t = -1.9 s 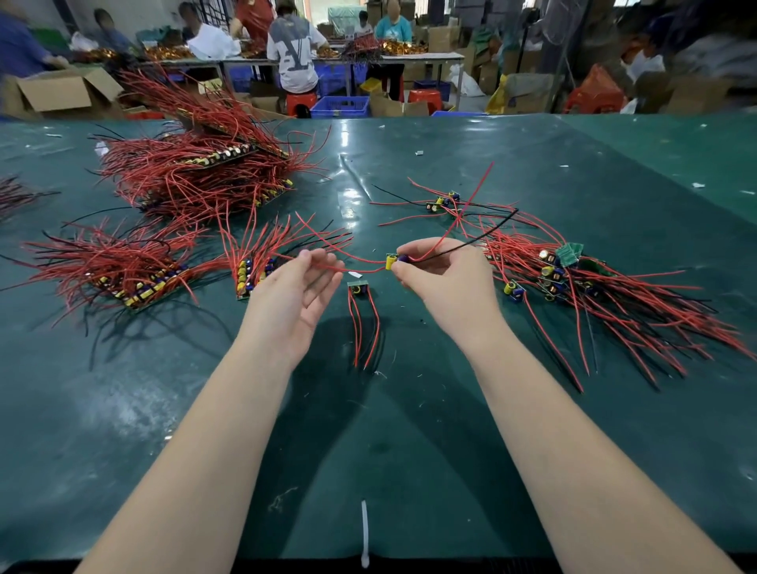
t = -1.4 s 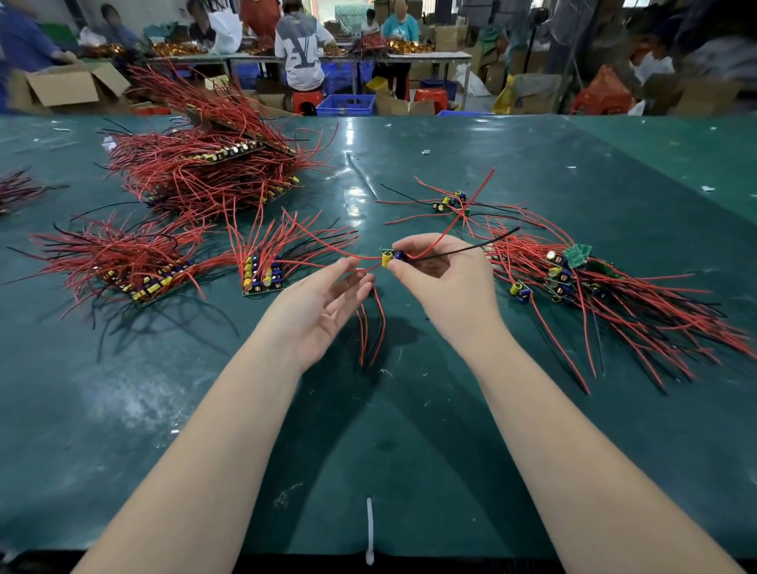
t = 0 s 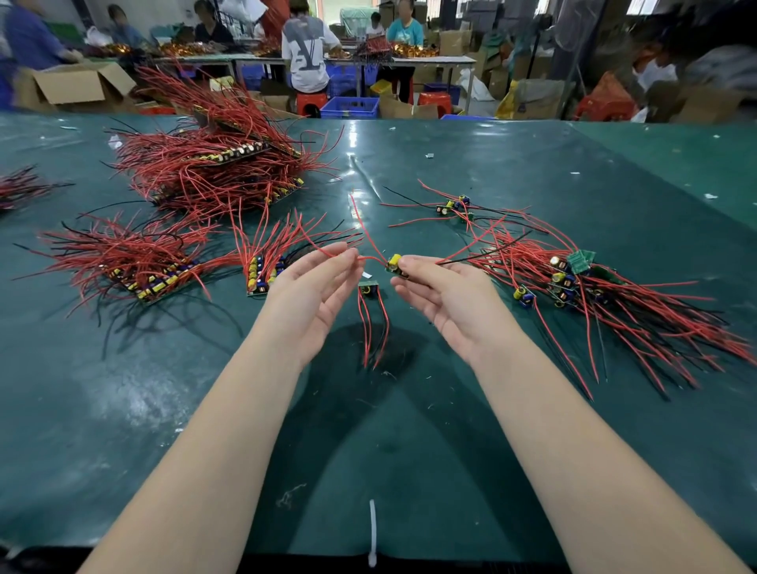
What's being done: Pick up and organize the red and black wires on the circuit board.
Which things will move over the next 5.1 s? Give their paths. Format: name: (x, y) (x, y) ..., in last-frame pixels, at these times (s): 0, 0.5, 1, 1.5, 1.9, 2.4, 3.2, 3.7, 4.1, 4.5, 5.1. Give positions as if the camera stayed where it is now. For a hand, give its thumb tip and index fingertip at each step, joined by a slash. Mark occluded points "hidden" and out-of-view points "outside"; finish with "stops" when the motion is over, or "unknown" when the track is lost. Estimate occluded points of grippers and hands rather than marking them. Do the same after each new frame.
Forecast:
small circuit board with red and black wires: (396, 264) (392, 264) (394, 263) (380, 272) (385, 275) (381, 285) (390, 278) (388, 267) (383, 270) (390, 266) (391, 267)
left hand: (352, 255)/(348, 248) (352, 246)/(361, 235) (369, 264)/(363, 244) (360, 266)/(357, 255) (329, 256)/(339, 252) (313, 253)/(335, 251) (285, 240)/(306, 237) (337, 236)/(349, 238) (355, 252)/(355, 240) (355, 251)/(351, 246) (341, 253)/(341, 250)
right hand: (400, 264)/(398, 262) (396, 260)/(395, 263) (396, 262)/(398, 259) (386, 272)/(383, 270) (387, 277)/(389, 269) (383, 290)/(384, 280) (394, 282)/(395, 274) (392, 270)/(391, 265) (388, 268)/(386, 267) (392, 264)/(391, 265) (393, 267)/(392, 266)

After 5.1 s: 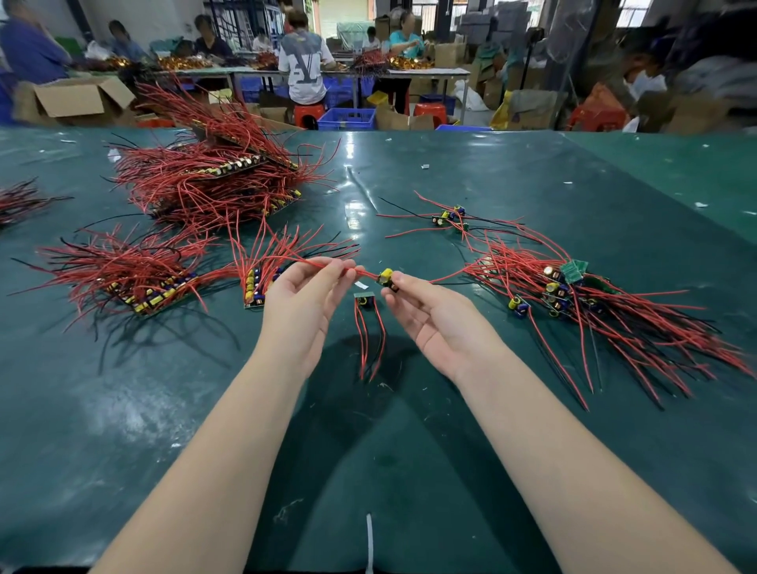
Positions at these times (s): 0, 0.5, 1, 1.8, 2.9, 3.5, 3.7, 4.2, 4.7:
small circuit board with red and black wires: (387, 279) (385, 280) (385, 279) (377, 287) (375, 289) (381, 285) (387, 282) (377, 285) (385, 284)
left hand: (337, 266)/(337, 263) (319, 259)/(328, 252) (300, 264)/(310, 254) (283, 258)/(292, 251) (272, 258)/(285, 254) (275, 251)/(287, 247) (276, 250)/(291, 248) (272, 252)/(291, 266) (284, 265)/(296, 265)

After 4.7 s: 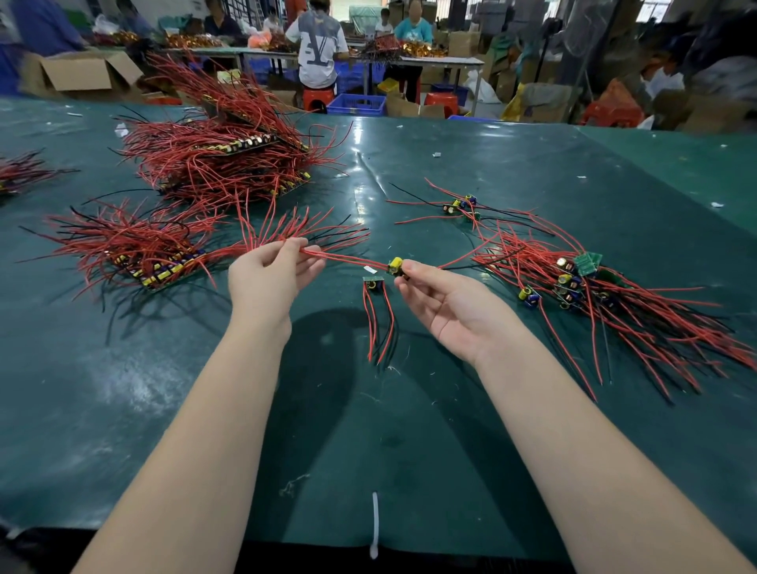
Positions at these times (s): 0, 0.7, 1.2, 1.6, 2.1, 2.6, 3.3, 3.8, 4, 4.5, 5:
small circuit board with red and black wires: (397, 267) (398, 269) (397, 268) (400, 266) (394, 263) (380, 268) (391, 264) (387, 261) (391, 268) (388, 261) (383, 255)
left hand: (296, 245)/(308, 245) (299, 238)/(310, 231) (297, 237)/(312, 237) (331, 240)/(345, 241) (337, 241)/(345, 237) (366, 252)/(380, 260) (381, 262)/(389, 257) (380, 260)/(384, 251) (385, 266)/(390, 257) (381, 260)/(384, 248) (377, 253)/(380, 242)
right hand: (401, 268)/(399, 267) (402, 270)/(401, 266) (400, 270)/(399, 266) (403, 266)/(403, 262) (397, 264)/(396, 261) (405, 263)/(403, 258) (405, 266)/(409, 259) (422, 256)/(425, 251) (427, 252)/(432, 246) (415, 258)/(415, 257) (406, 260)/(407, 257)

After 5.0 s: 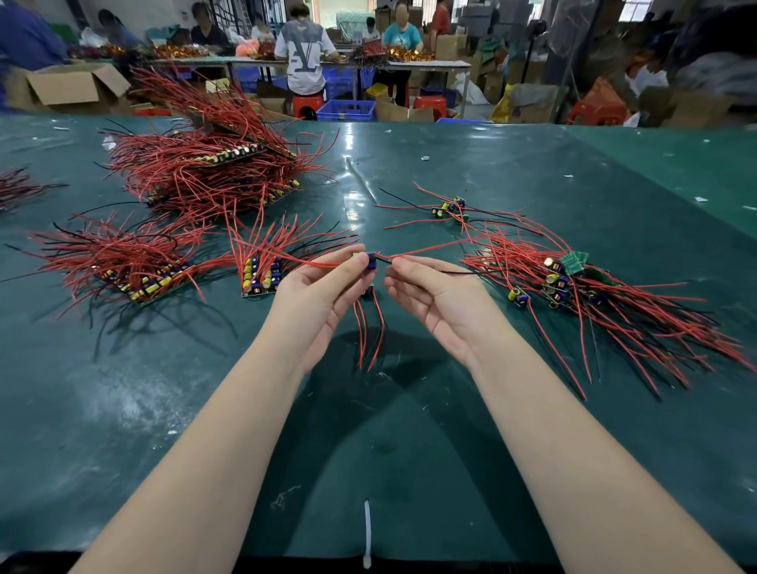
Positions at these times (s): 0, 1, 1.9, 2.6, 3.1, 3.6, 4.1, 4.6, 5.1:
small circuit board with red and black wires: (368, 262) (376, 266) (372, 270) (368, 271) (363, 266) (357, 263) (353, 258) (382, 267) (389, 264)
left hand: (362, 260)/(364, 249) (382, 273)/(379, 254) (365, 266)/(368, 259) (362, 267)/(365, 262) (358, 264)/(359, 256) (351, 258)/(353, 253) (348, 252)/(351, 249) (345, 247)/(371, 248) (305, 245)/(317, 248)
right hand: (392, 266)/(391, 263) (398, 263)/(400, 265) (395, 271)/(399, 260) (411, 261)/(415, 258) (452, 238)/(448, 239) (467, 234)/(457, 234) (469, 218)/(441, 232) (390, 262)/(384, 260) (399, 261)/(393, 256)

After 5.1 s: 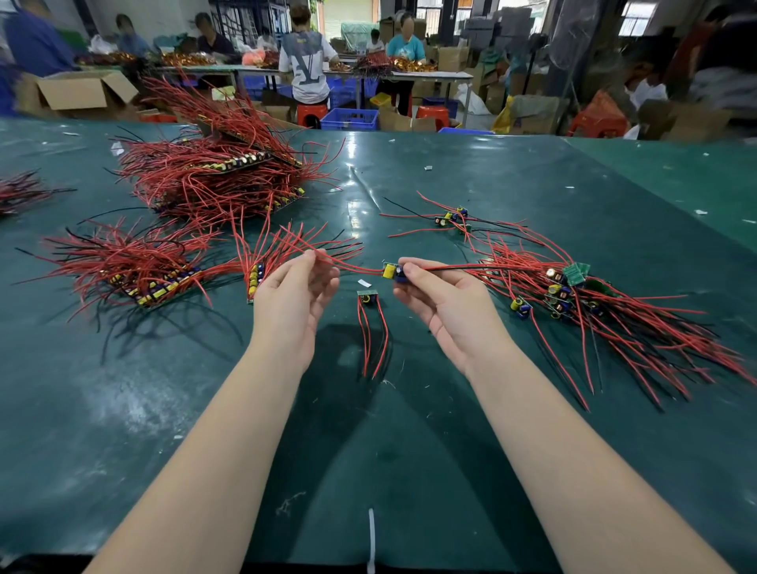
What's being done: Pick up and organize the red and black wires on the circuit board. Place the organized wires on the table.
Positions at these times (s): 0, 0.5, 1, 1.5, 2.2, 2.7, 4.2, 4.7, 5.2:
small circuit board with red and black wires: (395, 272) (398, 268) (403, 274) (413, 265) (415, 264) (509, 258) hidden hidden (522, 290)
small circuit board with red and black wires: (368, 298) (368, 298) (368, 298) (368, 298) (368, 298) (368, 298) (376, 302) (375, 304) (406, 286)
left hand: (312, 252)/(324, 256) (305, 255)/(310, 250) (293, 253)/(303, 250) (298, 253)/(311, 256) (306, 250)/(317, 244) (299, 252)/(332, 246) (352, 308)/(361, 299) (339, 295)/(353, 291) (375, 296)/(386, 289)
right hand: (405, 270)/(399, 264) (408, 267)/(400, 262) (412, 269)/(406, 266) (422, 262)/(416, 259) (421, 266)/(419, 262) (512, 259)/(511, 255) unknown

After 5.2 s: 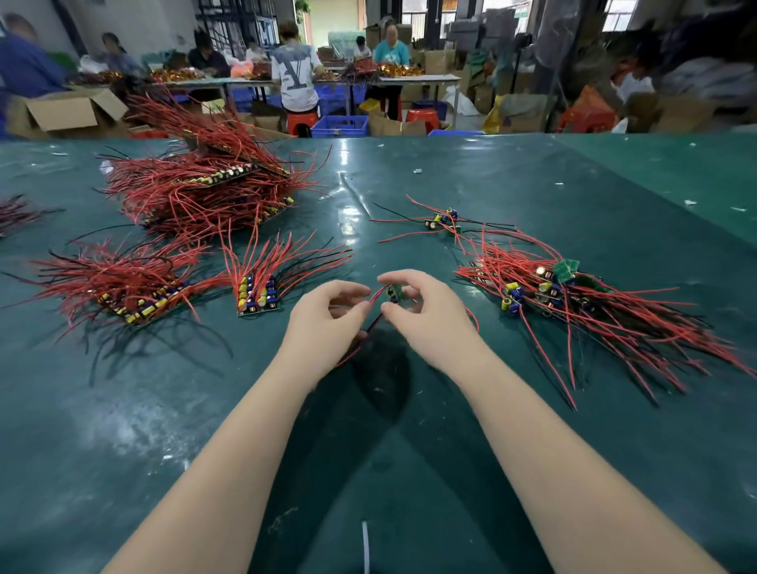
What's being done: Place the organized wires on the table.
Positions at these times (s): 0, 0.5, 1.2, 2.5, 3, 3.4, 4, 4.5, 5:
small circuit board with red and black wires: (394, 292) (382, 296) (387, 289) (377, 289) (360, 278) (377, 292) (383, 291) (380, 293) (376, 289)
left hand: (364, 304)/(374, 296) (361, 295)/(365, 294) (358, 267)/(335, 241) (364, 270)/(378, 273) (345, 264)/(346, 262) (348, 278)/(358, 271) (350, 281)/(355, 280) (346, 281)/(353, 283) (349, 278)/(351, 276)
right hand: (385, 304)/(375, 275) (380, 300)/(369, 293) (383, 283)/(380, 288) (378, 284)/(365, 292) (364, 295)/(348, 279) (372, 288)/(372, 281) (366, 295)/(371, 286) (366, 297)/(368, 293) (363, 295)/(367, 283)

